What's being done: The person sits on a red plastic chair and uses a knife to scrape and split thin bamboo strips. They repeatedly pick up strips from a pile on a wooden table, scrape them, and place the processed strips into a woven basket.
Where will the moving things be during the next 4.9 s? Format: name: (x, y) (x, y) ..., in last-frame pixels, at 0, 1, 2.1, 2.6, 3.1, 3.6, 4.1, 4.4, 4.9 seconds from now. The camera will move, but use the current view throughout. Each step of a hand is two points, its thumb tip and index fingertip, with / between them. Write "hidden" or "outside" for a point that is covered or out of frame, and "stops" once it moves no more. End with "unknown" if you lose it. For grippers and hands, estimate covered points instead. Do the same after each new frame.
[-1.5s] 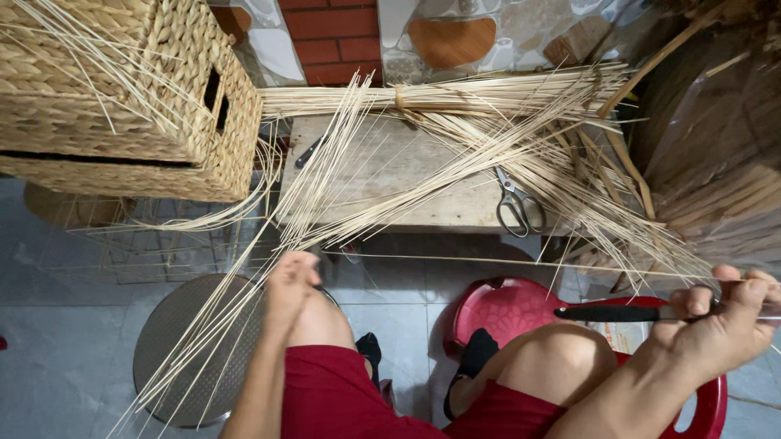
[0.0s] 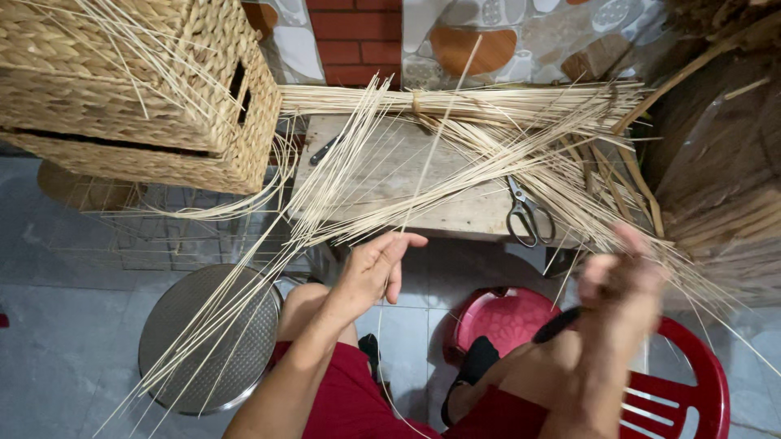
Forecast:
black-handled knife: (588, 305) (493, 304) (522, 295) (520, 298) (490, 303) (519, 293) (469, 308) (496, 299) (510, 293)
long thin bamboo strip: (400, 238) (436, 277) (384, 315) (356, 324) (395, 320) (372, 332) (379, 324) (423, 288) (423, 293)
left hand: (403, 243)/(422, 242) (443, 285)/(447, 269) (393, 324)/(401, 311) (382, 318)/(395, 314) (405, 322)/(419, 332) (372, 338)/(388, 349) (417, 295)/(425, 292) (415, 299)/(424, 300) (403, 312)/(412, 309)
right hand: (638, 264)/(614, 232) (478, 269)/(472, 243) (520, 248)/(513, 238) (509, 261)/(506, 233) (476, 265)/(469, 257) (519, 248)/(512, 239) (454, 277)/(443, 255) (478, 260)/(469, 246) (506, 246)/(500, 236)

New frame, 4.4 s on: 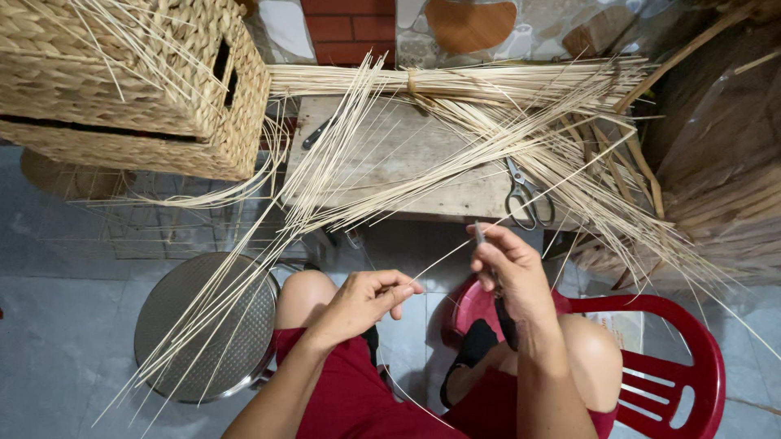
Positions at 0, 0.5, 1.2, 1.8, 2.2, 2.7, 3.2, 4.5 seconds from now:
black-handled knife: (495, 285) (510, 279) (499, 279) (520, 269) (476, 284) (514, 272) (485, 288) (470, 287)
long thin bamboo strip: (421, 274) (421, 279) (497, 222) (468, 231) (476, 224) (478, 221) (454, 208) (464, 223)
left hand: (413, 286)/(422, 287) (401, 299)/(410, 295) (418, 281)/(426, 281) (390, 289)/(399, 294) (401, 293)/(410, 300) (390, 300)/(399, 309) (405, 274)/(418, 281) (394, 303)/(403, 314)
right hand: (478, 246)/(469, 231) (506, 232)/(500, 221) (482, 241)/(476, 225) (517, 227)/(515, 207) (459, 252)/(451, 240) (511, 228)/(506, 207) (470, 244)/(461, 225) (453, 253)/(444, 242)

